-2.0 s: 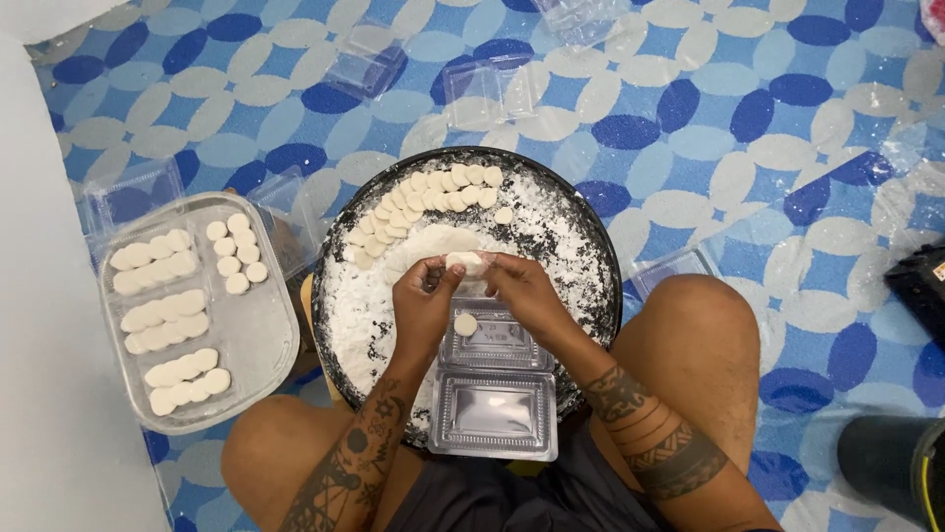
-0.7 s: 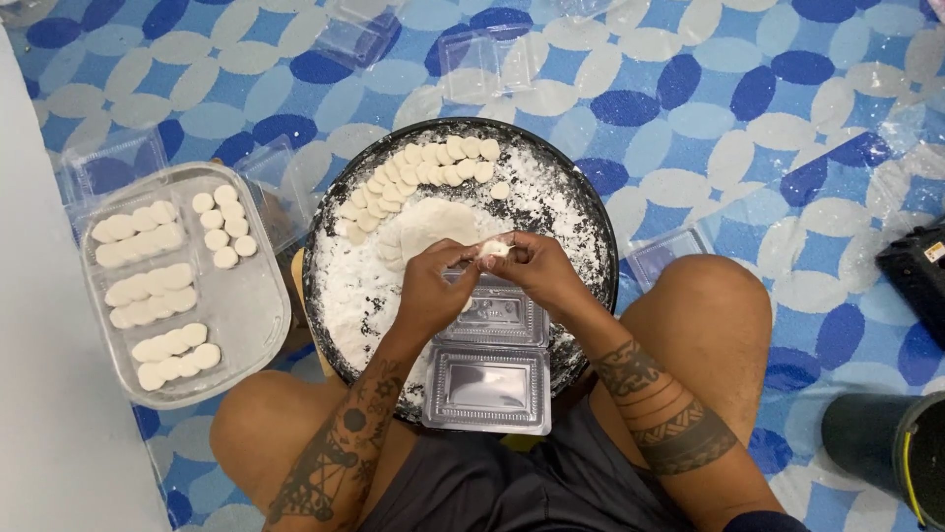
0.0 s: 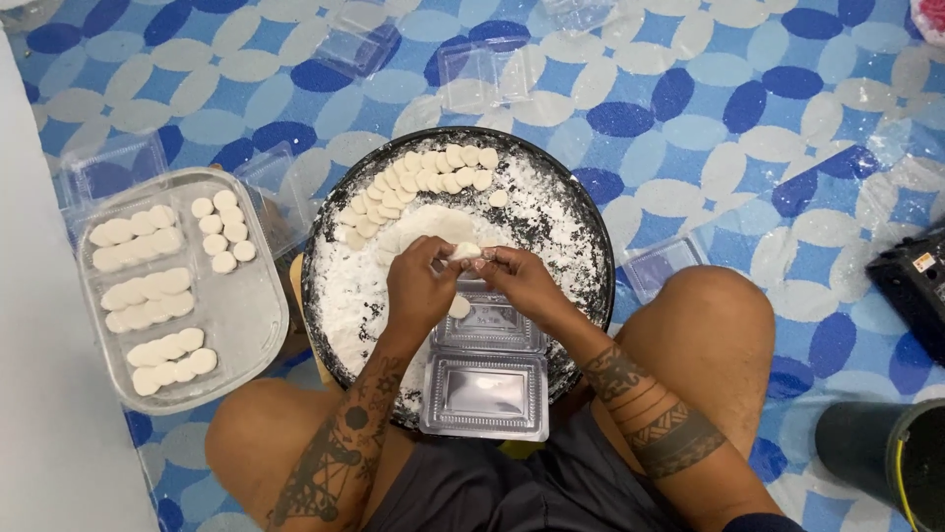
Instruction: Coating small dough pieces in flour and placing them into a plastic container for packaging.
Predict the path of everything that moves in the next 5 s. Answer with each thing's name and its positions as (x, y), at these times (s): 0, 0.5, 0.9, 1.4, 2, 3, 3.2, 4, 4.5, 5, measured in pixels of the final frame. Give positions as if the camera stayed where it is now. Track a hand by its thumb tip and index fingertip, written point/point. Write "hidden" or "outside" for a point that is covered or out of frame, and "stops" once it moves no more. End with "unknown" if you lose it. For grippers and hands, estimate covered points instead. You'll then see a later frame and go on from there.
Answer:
lump of white dough: (467, 253) (430, 264) (434, 261) (438, 252) (436, 255) (496, 272) (501, 267) (494, 250) stops
round white dough disc: (459, 306) (452, 308) (463, 297) (511, 210) (500, 198) stops
small white dough disc: (498, 198) (498, 198) (498, 198) (498, 198) (510, 200) (508, 259) (511, 261) hidden hidden hidden
left hand: (463, 263)/(454, 255) (431, 278)/(419, 266) (435, 274)/(427, 261) (437, 265)/(428, 252) (438, 272)/(427, 254) (500, 287)/(497, 251) (497, 281)/(499, 253) (494, 267)/(483, 266) (493, 261)/(480, 239) (486, 260)/(480, 259)
right hand: (475, 265)/(471, 261) (459, 321)/(457, 305) (464, 316)/(464, 306) (516, 219)/(523, 217) (498, 205)/(507, 200) (500, 270)/(495, 269) (494, 277)/(496, 265) (495, 251)/(486, 238) (499, 250)/(491, 245) (492, 252)/(485, 236)

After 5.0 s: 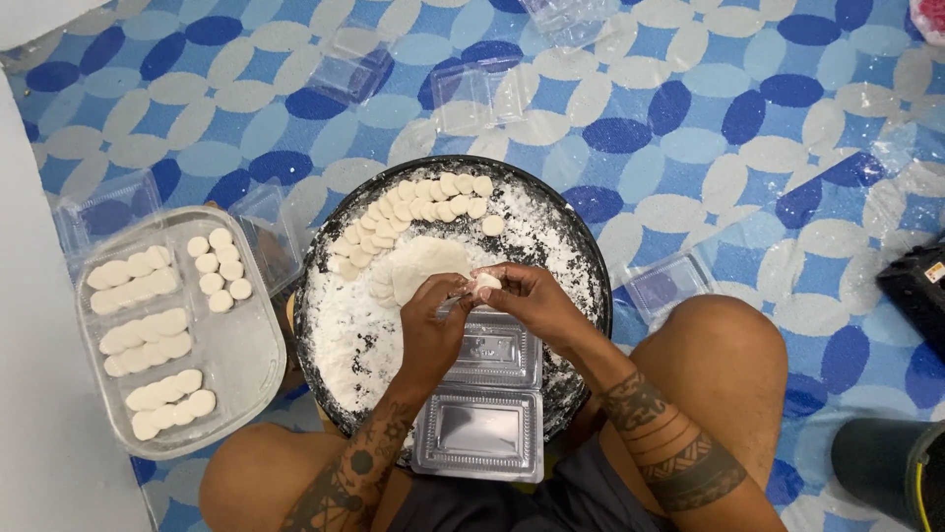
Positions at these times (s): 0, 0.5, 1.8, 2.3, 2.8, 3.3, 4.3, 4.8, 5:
lump of white dough: (486, 284) (492, 282) (484, 278) (470, 288) (464, 282) (469, 280) stops
right hand: (479, 292)/(473, 273) (483, 282)/(479, 283) (497, 265)/(495, 272) (472, 290)/(463, 276) (474, 273)/(479, 250) (469, 295)/(473, 271) (482, 282)/(473, 284) (478, 293)/(484, 264) (482, 291)/(485, 265)

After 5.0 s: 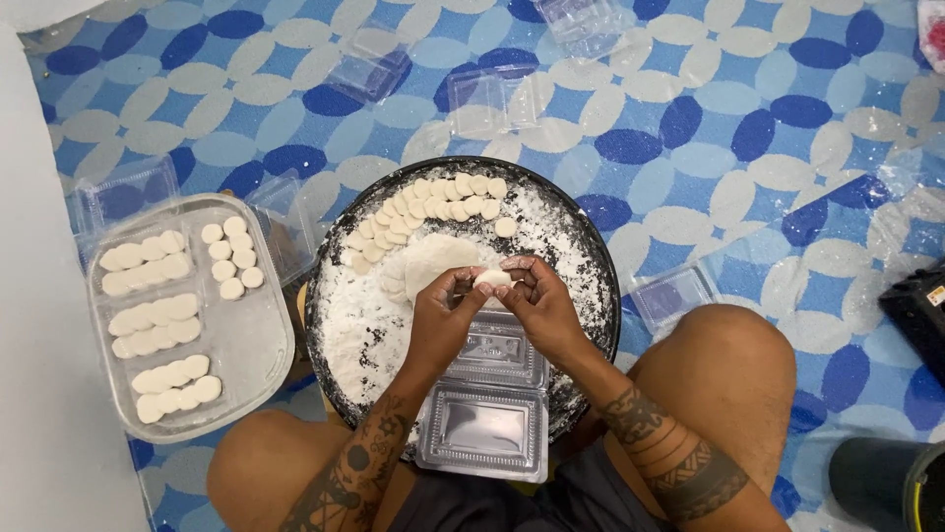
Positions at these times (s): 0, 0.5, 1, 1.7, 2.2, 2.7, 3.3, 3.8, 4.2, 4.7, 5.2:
lump of white dough: (493, 279) (491, 281) (496, 282) (504, 281) (505, 284) (500, 283) (497, 289) (496, 286) (494, 295) (495, 303) (494, 294)
left hand: (490, 285)/(488, 275) (487, 286)/(488, 278) (490, 290)/(478, 268) (497, 285)/(494, 290) (490, 291)/(486, 279) (489, 286)/(488, 279) (483, 287)/(484, 290) (503, 317)/(487, 265) (500, 306)/(488, 281) stops
right hand: (498, 289)/(502, 263) (491, 288)/(495, 287) (495, 282)/(500, 294) (493, 280)/(492, 285) (494, 282)/(491, 290) (493, 281)/(488, 287) (494, 304)/(491, 297) (502, 286)/(505, 263) (487, 305)/(489, 287) (486, 303)/(490, 308) (493, 305)/(489, 286)

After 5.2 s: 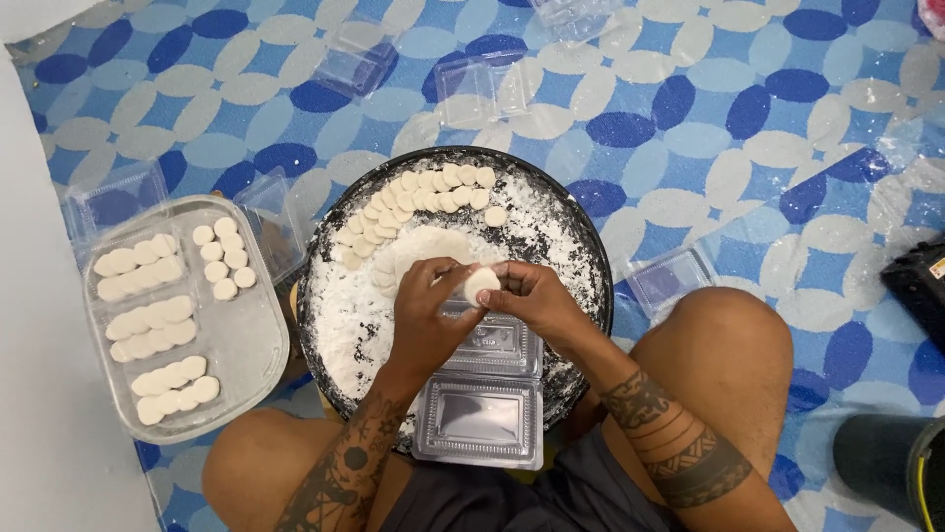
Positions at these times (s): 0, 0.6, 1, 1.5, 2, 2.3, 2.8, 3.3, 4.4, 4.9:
left hand: (483, 299)/(472, 268) (483, 298)/(467, 265) (486, 295)/(469, 269) (482, 290)/(473, 288) (476, 286)/(467, 298) (464, 275)/(464, 295) (470, 283)/(479, 299) (460, 275)/(475, 284) (470, 284)/(475, 291) (461, 277)/(470, 293)
right hand: (480, 298)/(475, 279) (489, 283)/(484, 257) (489, 282)/(492, 242) (489, 290)/(488, 252) (470, 303)/(465, 262) (482, 292)/(485, 269) (485, 286)/(477, 272) (485, 295)/(484, 266) (485, 287)/(480, 249) (487, 294)/(487, 272)

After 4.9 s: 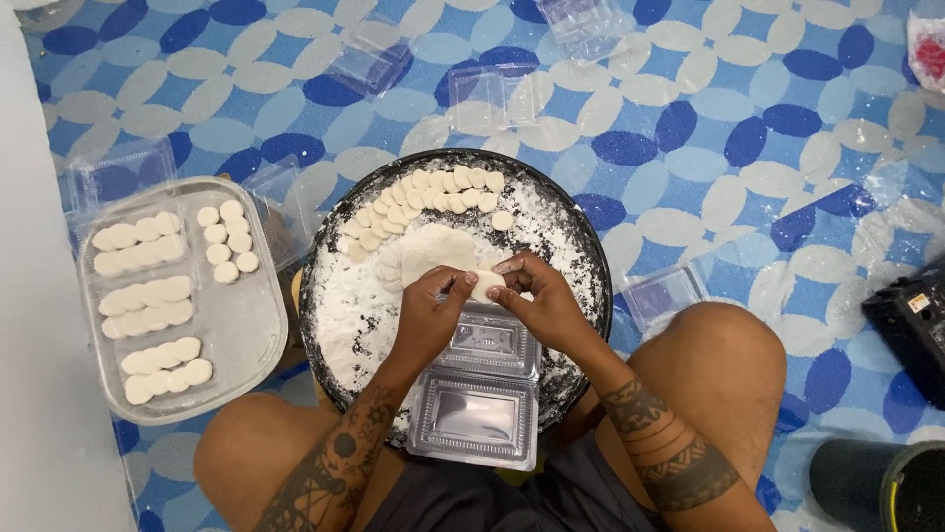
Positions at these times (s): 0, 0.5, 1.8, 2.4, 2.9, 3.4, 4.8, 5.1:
lump of white dough: (486, 287) (487, 291) (485, 285) (483, 299) (482, 304) (482, 294) (482, 310) (483, 314)
left hand: (474, 272)/(480, 289) (483, 283)/(481, 298) (490, 308)/(479, 268) (489, 312)/(482, 281) (468, 299)/(469, 296) (474, 306)/(464, 271) (469, 317)/(468, 276) (470, 317)/(464, 272)
right hand: (496, 292)/(497, 270) (494, 296)/(494, 259) (484, 289)/(476, 245) (483, 310)/(483, 256) (479, 318)/(481, 261) (479, 313)/(486, 259) (478, 314)/(471, 281) (479, 326)/(475, 273)

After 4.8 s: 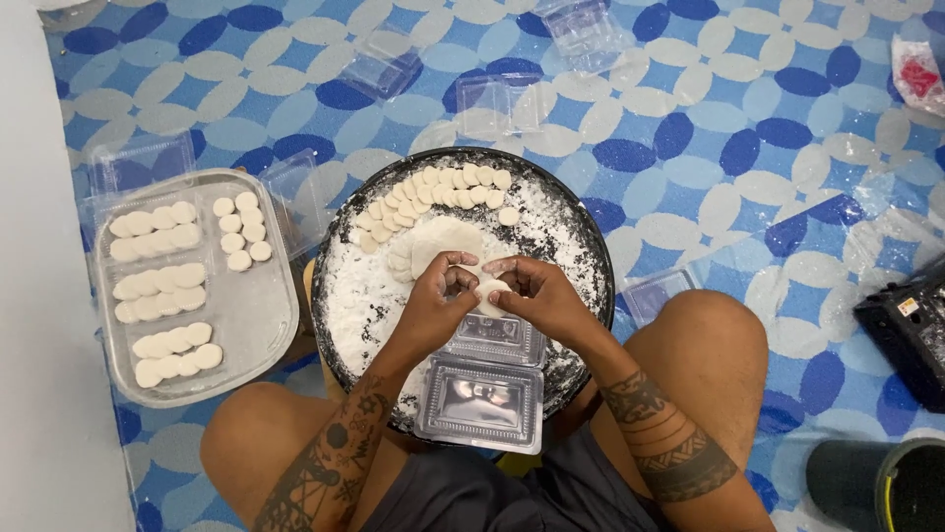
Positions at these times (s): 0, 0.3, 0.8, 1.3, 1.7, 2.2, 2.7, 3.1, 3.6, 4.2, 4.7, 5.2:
lump of white dough: (492, 296) (492, 299) (491, 286) (501, 278) (505, 278) (498, 277) (494, 274) (495, 278) (499, 286) (491, 295) (498, 280) (501, 278)
left hand: (478, 302)/(478, 264) (480, 302)/(474, 259) (484, 293)/(483, 286) (489, 278)/(488, 273) (500, 280)/(491, 285) (489, 267)/(487, 277) (484, 265)/(488, 274) (489, 271)/(490, 272) (492, 275)/(490, 282) (484, 269)/(481, 296) (477, 260)/(481, 286) (493, 274)/(495, 281)
right hand: (488, 298)/(481, 267) (488, 310)/(485, 260) (491, 295)/(492, 276) (496, 277)/(502, 260) (496, 270)/(499, 258) (493, 280)/(500, 248) (494, 280)/(497, 246) (496, 279)/(501, 254) (498, 273)/(492, 265) (488, 301)/(485, 259) (498, 281)/(491, 249) (502, 279)/(495, 251)

